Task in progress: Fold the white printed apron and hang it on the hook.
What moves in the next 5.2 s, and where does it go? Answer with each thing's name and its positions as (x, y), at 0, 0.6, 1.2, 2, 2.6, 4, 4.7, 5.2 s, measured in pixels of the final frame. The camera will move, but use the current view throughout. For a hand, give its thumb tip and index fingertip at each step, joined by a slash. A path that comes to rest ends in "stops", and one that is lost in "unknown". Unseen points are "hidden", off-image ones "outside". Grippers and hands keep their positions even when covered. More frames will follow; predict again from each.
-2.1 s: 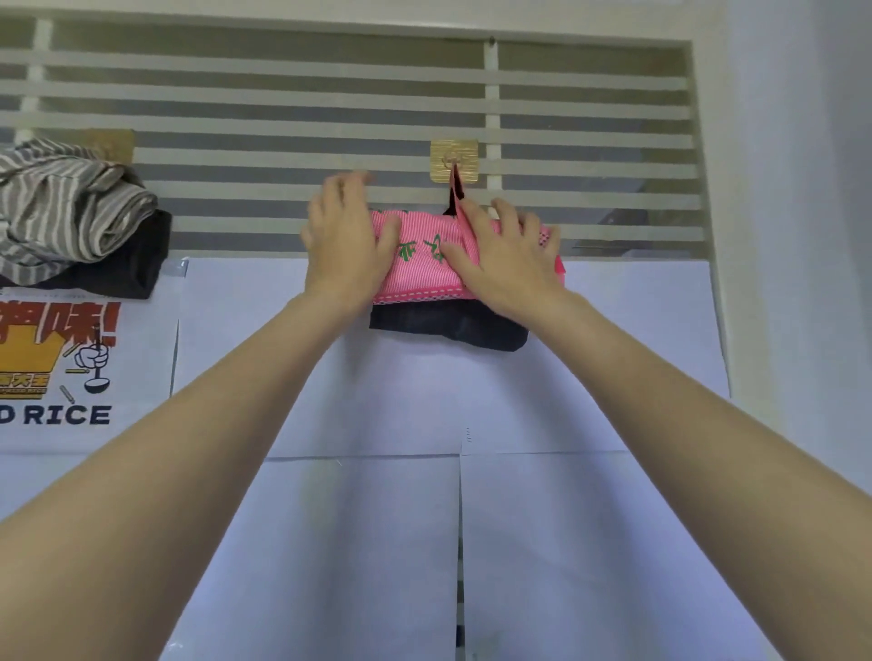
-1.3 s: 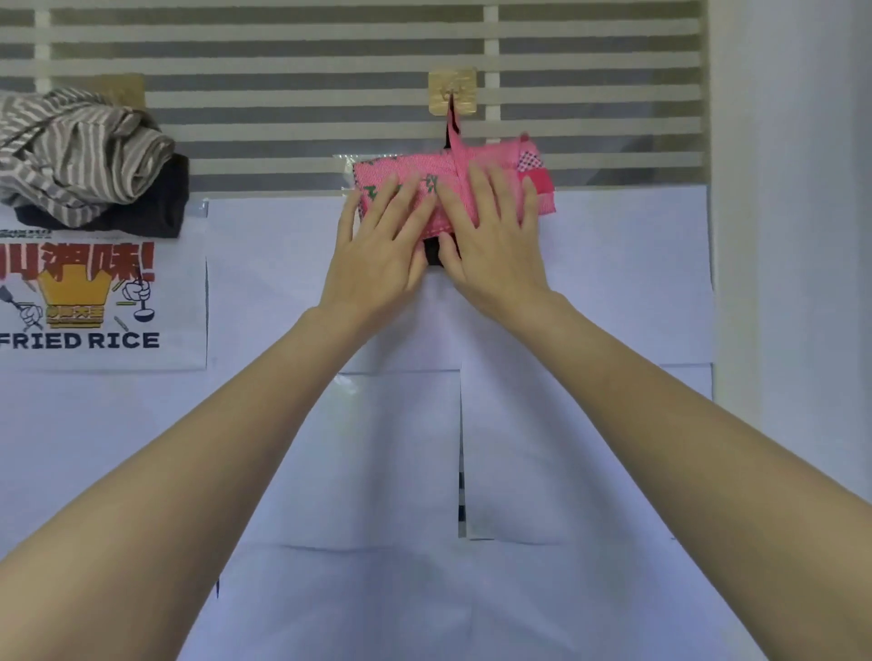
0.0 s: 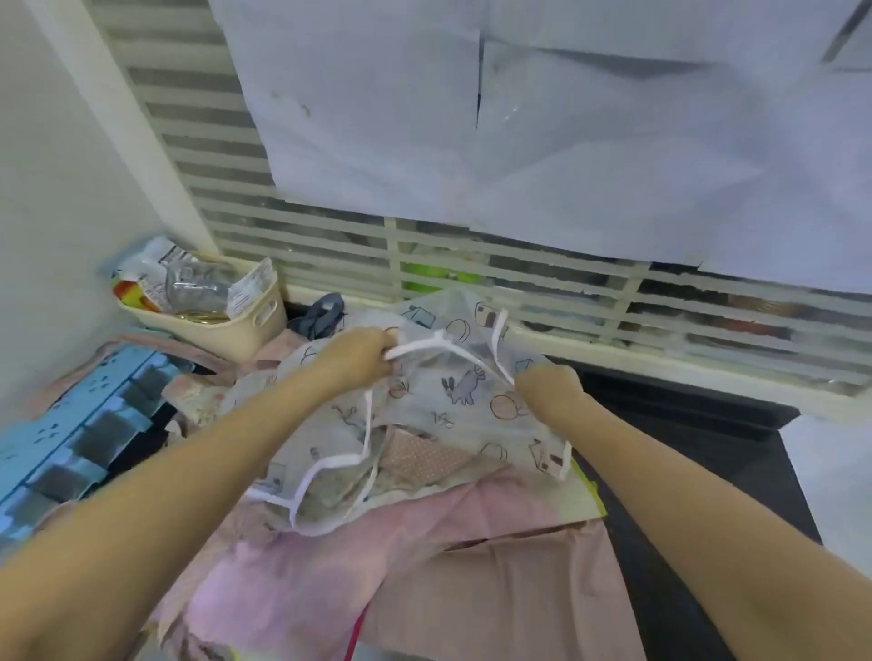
white printed apron: (416, 395) (430, 219) (559, 280) (727, 312) (639, 317) (500, 268) (676, 236) outside
left hand: (392, 361)/(396, 364) outside (515, 178)/(562, 142) (560, 91)/(487, 116) (360, 98)/(363, 135) outside outside outside
right hand: (540, 387)/(529, 385) (463, 68)/(486, 60) outside outside outside (623, 191)/outside unknown

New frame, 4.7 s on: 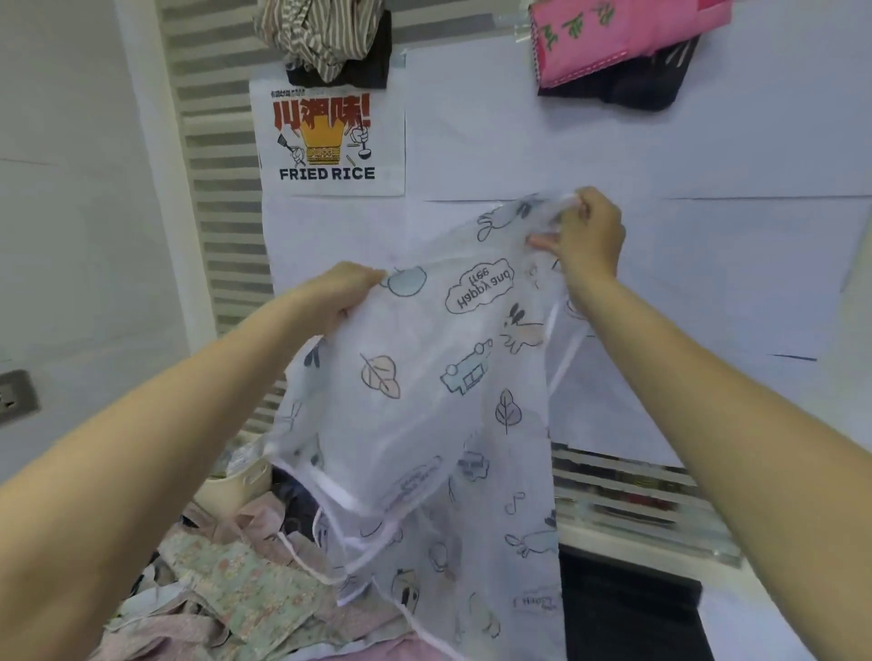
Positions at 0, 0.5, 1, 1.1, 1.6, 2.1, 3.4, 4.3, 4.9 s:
white printed apron: (450, 416) (569, 398) (419, 610) (421, 611) (418, 597) (436, 587) outside (460, 651) (458, 655)
left hand: (391, 280)/(396, 296) (505, 368)/(516, 375) (389, 539)/(368, 545) (359, 563)/(354, 555) (416, 543)/(422, 505) (382, 564)/(383, 573) (432, 615)/(430, 628) (378, 593)/(421, 540) (338, 501)/(341, 514)
right hand: (574, 218)/(561, 216) (514, 103)/(521, 106) (360, 454)/(349, 422) (370, 475)/(351, 439) (411, 609)/(421, 594) (454, 648)/(465, 636) (461, 593)/(439, 659) (394, 610)/(392, 623) (436, 591)/(434, 622)

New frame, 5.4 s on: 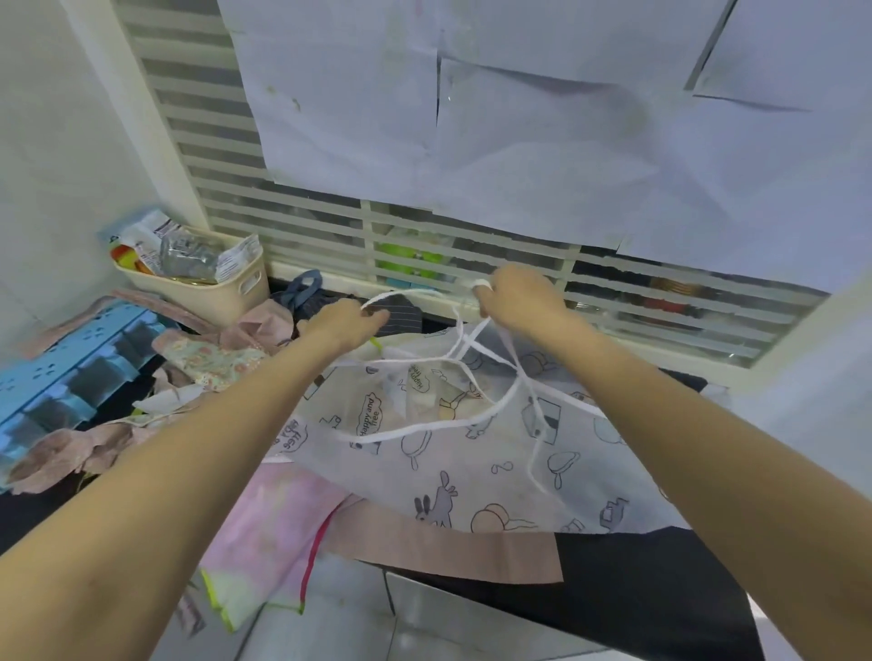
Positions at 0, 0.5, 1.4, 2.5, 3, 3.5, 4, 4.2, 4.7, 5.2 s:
white printed apron: (484, 443) (477, 434) (462, 435) (480, 433) (481, 437) (445, 404) (479, 429) (487, 425) (484, 335) (483, 380)
left hand: (384, 311)/(366, 330) (445, 280)/(448, 304) (346, 254)/(371, 265) (380, 336)/(383, 310) (401, 363)/(405, 364) (279, 336)/(290, 314) (414, 421)/(412, 399) (433, 433)/(427, 407) (385, 272)/(377, 281) (445, 445)/(478, 400)
right hand: (479, 284)/(491, 312) (416, 224)/(432, 244) (418, 379)/(417, 343) (489, 441)/(499, 382) (497, 360)/(463, 311) (486, 280)/(473, 240) (522, 434)/(525, 410) (527, 386)/(531, 390) (522, 293)/(539, 244) (542, 408)/(536, 369)

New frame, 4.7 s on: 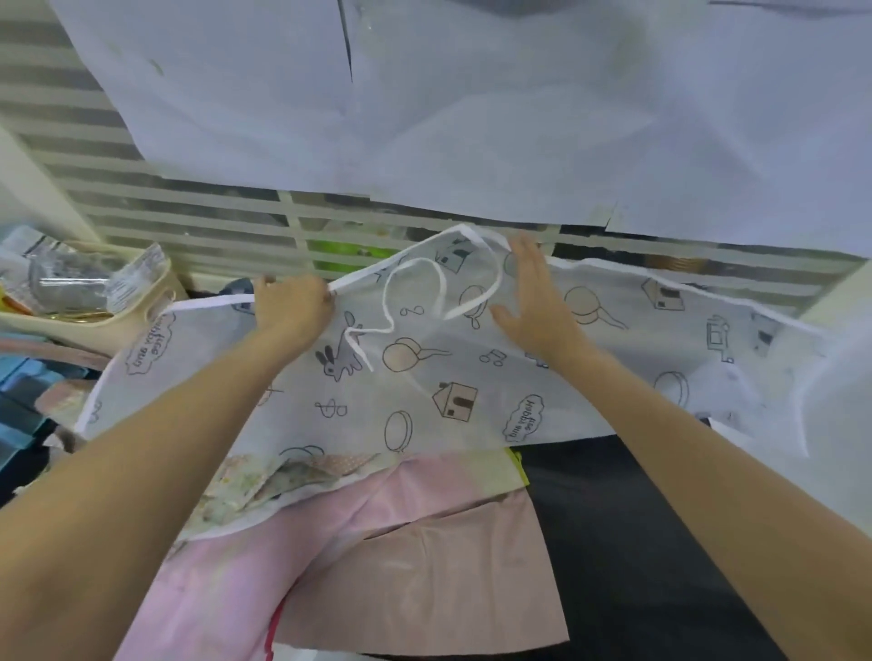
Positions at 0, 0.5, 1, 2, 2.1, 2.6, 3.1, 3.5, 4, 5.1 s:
white printed apron: (450, 354) (457, 400) (444, 351) (394, 412) (400, 414) (405, 406) (430, 453) (419, 435) (476, 418) (507, 413)
left hand: (318, 285)/(310, 297) (419, 484)/(453, 423) (409, 313)/(401, 317) (556, 446)/(567, 391) (542, 417)/(549, 404) (502, 399)/(498, 402) (588, 524)/(551, 514) (577, 413)/(593, 387) (679, 396)/(688, 404) (541, 193)/(513, 170)
right hand: (492, 299)/(507, 233) (529, 428)/(518, 380) (590, 390)/(578, 342) (685, 446)/(711, 408) (703, 467)/(748, 448) (738, 316)/(720, 325) (730, 440)/(739, 438) (664, 493)/(675, 432) (703, 379)/(692, 371) (836, 356)/(826, 362)

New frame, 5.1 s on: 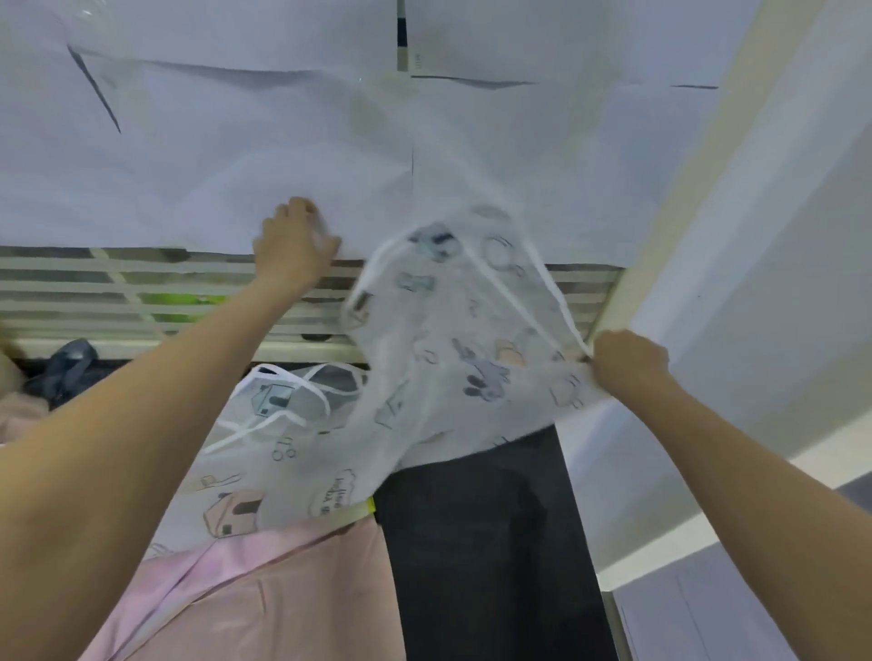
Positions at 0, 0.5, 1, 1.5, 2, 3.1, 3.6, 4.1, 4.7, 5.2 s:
white printed apron: (320, 443) (320, 482) (321, 492) (331, 491) (287, 535) (299, 460) (228, 451) outside (173, 614) (194, 562)
left hand: (332, 234)/(308, 216) (398, 466)/(387, 441) (336, 425)/(341, 419) (395, 423)/(401, 399) (331, 453)/(321, 447) (312, 325)/(302, 335) (213, 320)/(190, 321) outside outside (107, 529)/(64, 577)
right hand: (599, 352)/(599, 358) (453, 460)/(450, 415) (473, 427)/(468, 408) (421, 406)/(410, 387) (434, 469)/(444, 455) (415, 413)/(405, 354) (375, 288)/(383, 306) outside/(442, 641) (464, 569)/(457, 565) (196, 566)/(206, 501)

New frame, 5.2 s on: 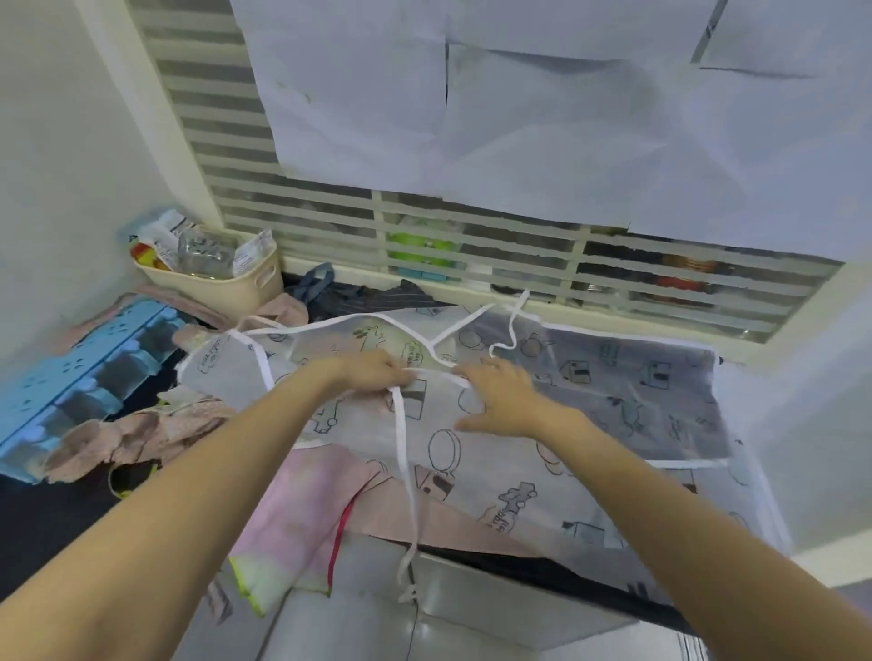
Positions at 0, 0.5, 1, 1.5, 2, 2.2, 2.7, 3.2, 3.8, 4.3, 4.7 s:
white printed apron: (463, 416) (442, 423) (413, 436) (423, 442) (420, 438) (423, 444) (456, 459) (493, 477) (492, 474) (473, 461) (477, 442)
left hand: (415, 376)/(397, 397) (307, 435)/(277, 439) (319, 443)/(302, 430) (318, 406)/(326, 407) (407, 477)/(445, 465) (432, 561)/(447, 497) (562, 564)/(549, 493) (563, 570)/(578, 498) (470, 491)/(471, 463) (447, 374)/(469, 334) (456, 317)/(452, 329)
right hand: (461, 420)/(459, 382) (428, 428)/(425, 436) (416, 417)/(405, 399) (483, 473)/(491, 442) (515, 502)/(524, 464) (626, 522)/(629, 478) (728, 532)/(717, 533) (666, 526)/(653, 474) (597, 492)/(601, 466) (566, 439)/(563, 412) (562, 403)/(572, 352)

